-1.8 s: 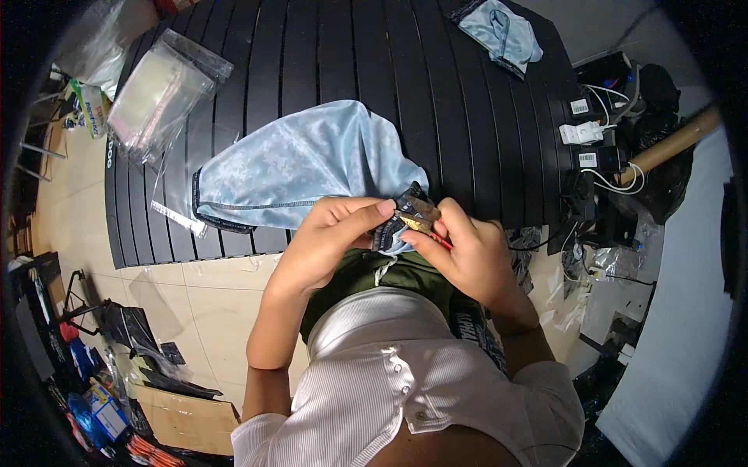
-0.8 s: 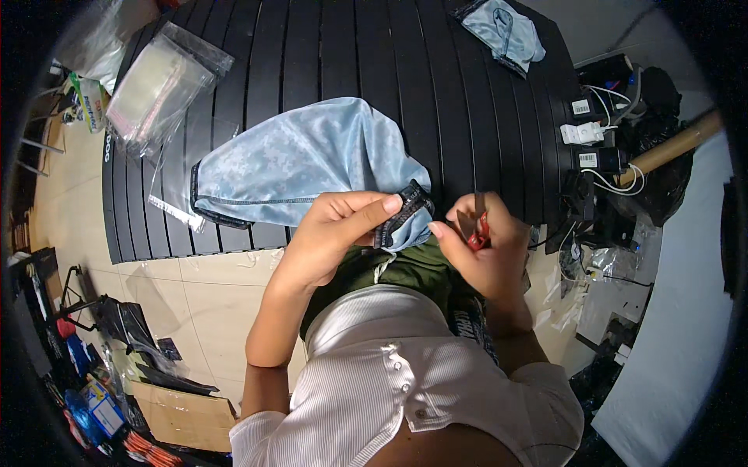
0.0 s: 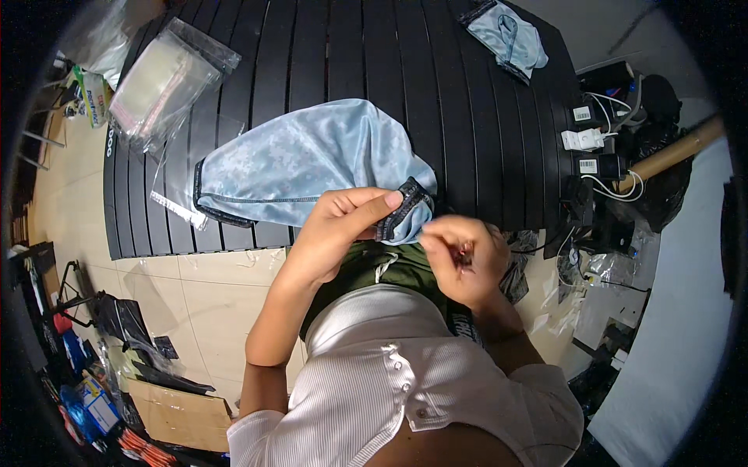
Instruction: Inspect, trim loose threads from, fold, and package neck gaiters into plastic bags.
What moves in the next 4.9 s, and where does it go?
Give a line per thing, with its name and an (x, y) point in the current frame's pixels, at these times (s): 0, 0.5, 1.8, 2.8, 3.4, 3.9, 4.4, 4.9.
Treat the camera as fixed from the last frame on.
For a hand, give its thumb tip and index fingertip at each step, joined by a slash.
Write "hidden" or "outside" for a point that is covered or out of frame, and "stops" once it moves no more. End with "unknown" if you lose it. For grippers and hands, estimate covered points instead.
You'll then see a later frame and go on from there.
red thread snips: (464, 258) hidden (441, 230) (479, 213) (459, 217) (440, 221) (429, 223) (446, 228)
left hand: (393, 195)/(404, 205) (399, 198)/(408, 207) (406, 220)/(398, 158) (393, 216)/(390, 166) (385, 215)/(386, 182) (384, 218)/(387, 182) (393, 226)/(393, 182) (384, 207)/(380, 166)
right hand: (425, 234)/(431, 222) (436, 226)/(439, 218) (421, 244)/(439, 239) (459, 217)/(467, 225) (409, 229)/(434, 225) (429, 233)/(442, 225) (414, 236)/(434, 233) (429, 234)/(449, 232)

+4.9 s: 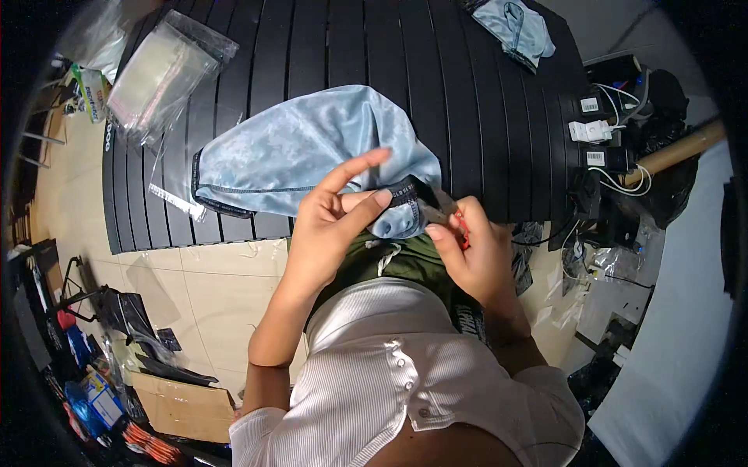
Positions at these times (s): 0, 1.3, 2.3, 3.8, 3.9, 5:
camouflage neck gaiter with light blue inside: (318, 155) (322, 153) (320, 156) (377, 160) (386, 210) (381, 148)
red thread snips: (452, 219) (512, 151) (533, 182) stops
left hand: (387, 196)/(382, 154) (407, 231)/(406, 168) (434, 235)/(453, 197) (208, 219)/(219, 211) (166, 205)/(178, 187) (340, 156)/(342, 147)
right hand: (433, 225)/(454, 223) (502, 160)/(510, 173) (440, 243)/(440, 201) (561, 176)/(555, 169) (608, 179)/(592, 164) (385, 226)/(382, 215)

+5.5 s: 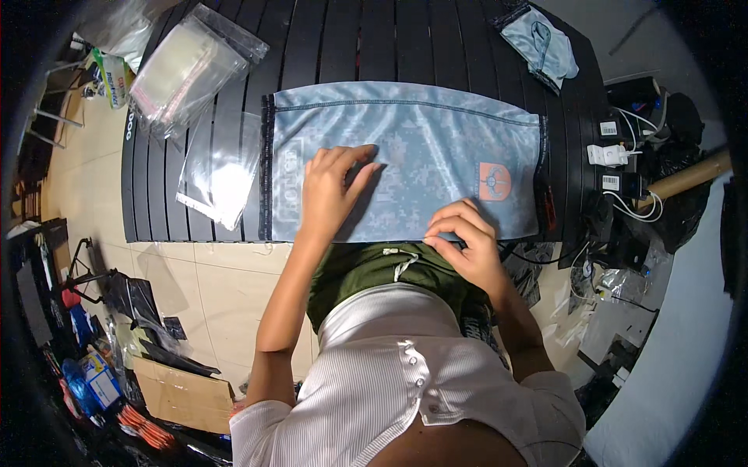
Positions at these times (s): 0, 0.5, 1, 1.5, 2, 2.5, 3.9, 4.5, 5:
camouflage neck gaiter with light blue inside: (406, 162) (406, 162) (406, 162) (406, 162) (406, 162) (411, 161) (435, 128) (461, 113) (437, 60)
left hand: (372, 167)/(371, 154) (359, 157)/(356, 153) (176, 272)/(181, 267) (236, 272)/(238, 267) (210, 262)/(193, 248) (271, 122)/(256, 115) (525, 305)/(543, 283) (244, 54)/(260, 61) (263, 58)/(263, 67)
right hand: (431, 239)/(435, 234) (503, 336)/(499, 329) (260, 296)/(264, 297) (271, 242)/(276, 237) (327, 308)/(316, 304) (537, 145)/(546, 142) (424, 21)/(399, 13) (641, 191)/(623, 172) (567, 114)/(549, 104)

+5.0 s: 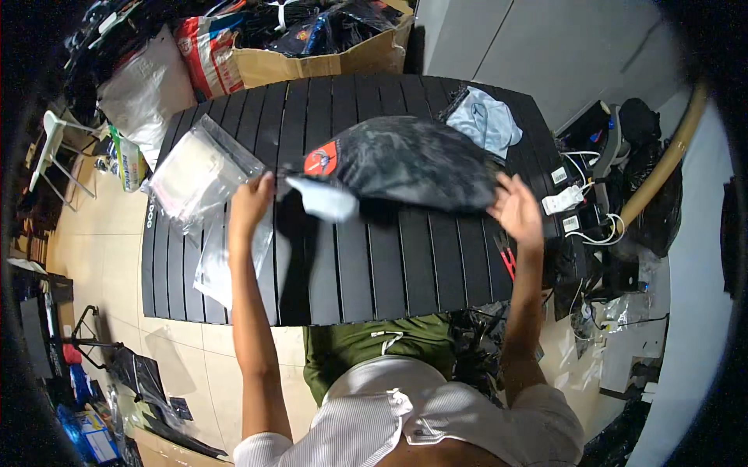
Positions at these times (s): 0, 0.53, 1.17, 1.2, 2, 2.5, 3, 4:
camouflage neck gaiter with light blue inside: (397, 163) (390, 138) (402, 230) (401, 235) (380, 198) (389, 257) (384, 265) (378, 277)
left hand: (263, 176)/(263, 182) (348, 139)/(326, 128) (271, 191)/(285, 184) (293, 199)/(296, 189) (210, 178)/(226, 173) (259, 279)/(265, 289) (244, 295)/(254, 290) (443, 232)/(442, 223)
right hand: (513, 180)/(499, 175) (444, 185)/(462, 178) (525, 199)/(516, 194) (521, 199)/(513, 194) (561, 177)/(547, 162) (510, 255)/(506, 239) (524, 268)/(523, 262) (435, 267)/(443, 243)

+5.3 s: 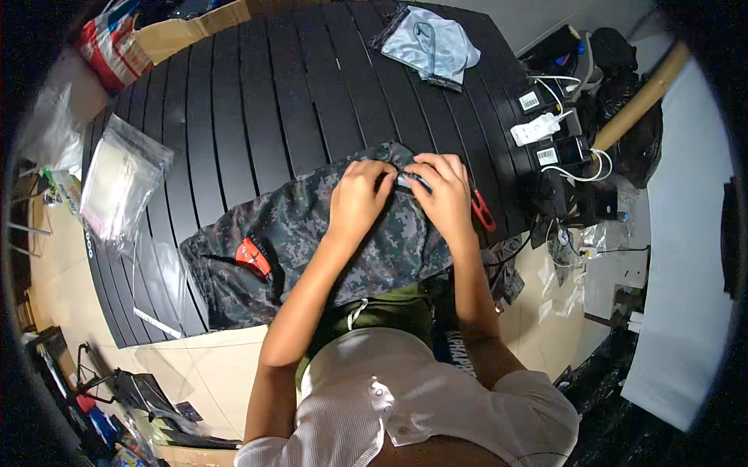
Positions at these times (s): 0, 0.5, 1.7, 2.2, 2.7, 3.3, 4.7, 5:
red thread snips: (480, 208) (480, 208) hidden hidden (474, 194) (475, 212) (416, 217) (417, 220)
left hand: (389, 176)/(387, 173) (391, 177)/(386, 172) (395, 208)/(392, 203) (410, 206)/(408, 194) (398, 198)/(401, 196) (398, 207)/(399, 201) (388, 206)/(388, 201) (383, 200)/(383, 197)
right hand: (417, 181)/(416, 167) (442, 160)/(441, 155) (424, 161)/(422, 157) (418, 193)/(414, 183) (467, 200)/(487, 189) (461, 208)/(471, 202) (402, 228)/(429, 220) (404, 226)/(431, 221)

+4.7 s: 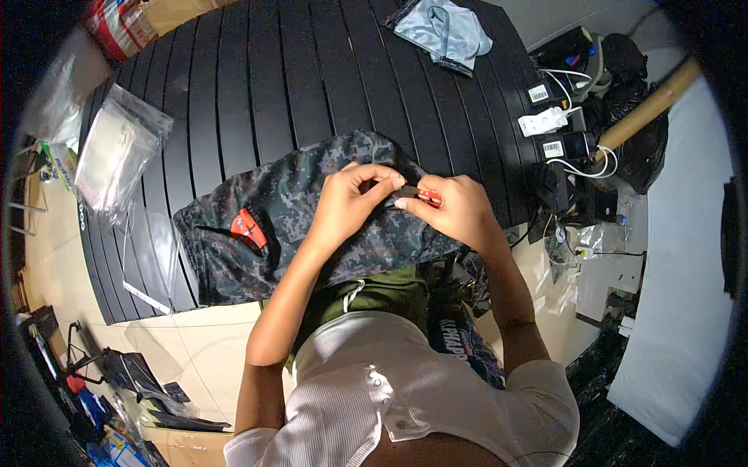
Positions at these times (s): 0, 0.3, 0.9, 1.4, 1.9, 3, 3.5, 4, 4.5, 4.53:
camouflage neck gaiter with light blue inside: (318, 219) (317, 220) (316, 217) (305, 220) (300, 228) (303, 151) (305, 167) (305, 189) (296, 201) (294, 202)
red thread snips: (422, 195) (422, 197) (456, 205) (445, 222) (448, 219) (553, 168) (506, 166) (437, 194) (327, 240) (321, 245)
left hand: (393, 183)/(393, 178) (388, 176)/(388, 173) (172, 342)/(170, 334) (164, 336)/(151, 341) (192, 222)/(191, 238) (135, 257)/(136, 231) (214, 247)/(202, 228) (251, 269)/(232, 236) (245, 279)/(228, 253) (244, 281)/(227, 254)
right hand: (405, 206)/(433, 201) (408, 205)/(435, 202) (435, 208)/(438, 216) (449, 189)/(438, 195) (452, 183)/(446, 192) (551, 143)/(561, 148) (499, 147)/(510, 152) (452, 150)/(451, 166) (312, 252)/(323, 241) (308, 258)/(319, 246)

